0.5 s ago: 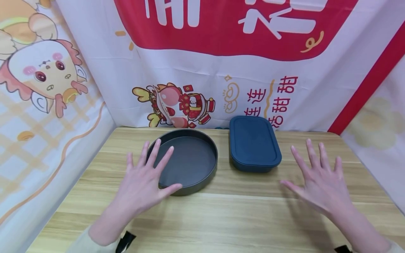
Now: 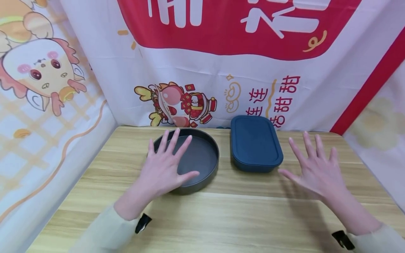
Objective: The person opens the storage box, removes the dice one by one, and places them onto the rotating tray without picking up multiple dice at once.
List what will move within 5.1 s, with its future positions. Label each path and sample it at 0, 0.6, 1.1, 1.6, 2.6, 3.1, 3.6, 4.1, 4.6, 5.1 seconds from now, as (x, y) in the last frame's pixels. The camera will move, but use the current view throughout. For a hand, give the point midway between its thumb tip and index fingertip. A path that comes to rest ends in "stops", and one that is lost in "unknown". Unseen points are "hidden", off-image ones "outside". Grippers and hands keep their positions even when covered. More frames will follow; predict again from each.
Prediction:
dark blue storage box: (256, 152) (256, 152) (256, 152) (255, 152) (256, 156) (254, 164) (252, 169) stops
dark blue box lid: (256, 141) (256, 141) (256, 141) (255, 141) (256, 146) (254, 153) (252, 158) stops
left hand: (193, 155) (219, 154) (237, 152) (240, 151) (239, 158) (235, 167) (232, 173) (231, 174) (228, 172) unknown

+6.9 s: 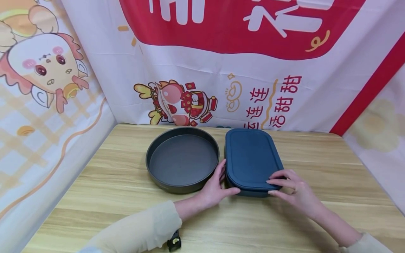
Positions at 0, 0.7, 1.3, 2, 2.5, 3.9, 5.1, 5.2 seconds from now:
dark blue box lid: (253, 159) (255, 157) (262, 151) (288, 150) (291, 151) (304, 148) (311, 161) (310, 164)
right hand: (263, 187) (270, 183) (282, 170) (303, 165) (303, 170) (314, 161) (339, 174) (338, 177)

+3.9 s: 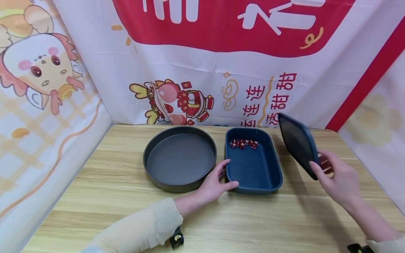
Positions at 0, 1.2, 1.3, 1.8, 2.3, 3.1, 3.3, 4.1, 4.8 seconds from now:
dark blue box lid: (299, 145) (307, 158) (306, 161) (302, 165) stops
right hand: (309, 157) (335, 170) (334, 173) (331, 179) (321, 167) (293, 155) (283, 153) (270, 155) (269, 157)

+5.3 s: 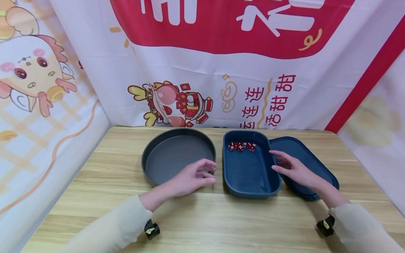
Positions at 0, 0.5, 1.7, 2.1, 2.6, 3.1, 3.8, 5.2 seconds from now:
red die: hidden hidden hidden hidden hidden (241, 156) (235, 147) (188, 162)
left hand: (213, 172) (173, 162) (146, 159) stops
right hand: (268, 158) (268, 157) (244, 144) (238, 147) (235, 150) (236, 156) (230, 148) (184, 162)

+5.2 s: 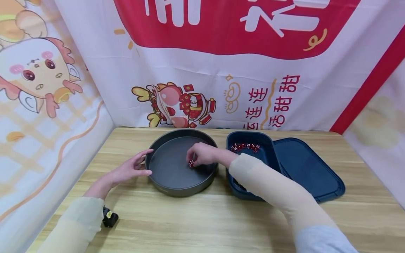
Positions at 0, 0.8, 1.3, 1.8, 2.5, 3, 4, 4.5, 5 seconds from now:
red die: hidden hidden hidden hidden (239, 158) (242, 161) (230, 142) (211, 146) (189, 153)
right hand: (187, 163) (202, 152) (227, 148) (234, 151) (235, 158) (236, 161) (225, 143) (205, 147) (184, 154)

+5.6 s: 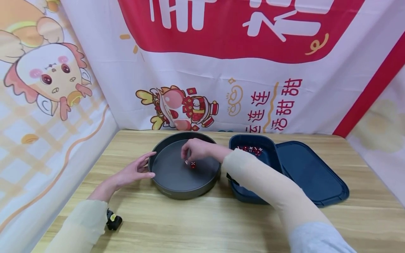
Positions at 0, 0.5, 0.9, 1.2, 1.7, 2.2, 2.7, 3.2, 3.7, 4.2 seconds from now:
red die: (187, 162) (179, 168) stops
red die: hidden hidden hidden hidden hidden hidden (243, 157) (243, 158) (239, 147) (215, 150)
right hand: (182, 160) (187, 158) (202, 154) (218, 150) (233, 149) (240, 150) (239, 158) (239, 159) (236, 147) (211, 152)

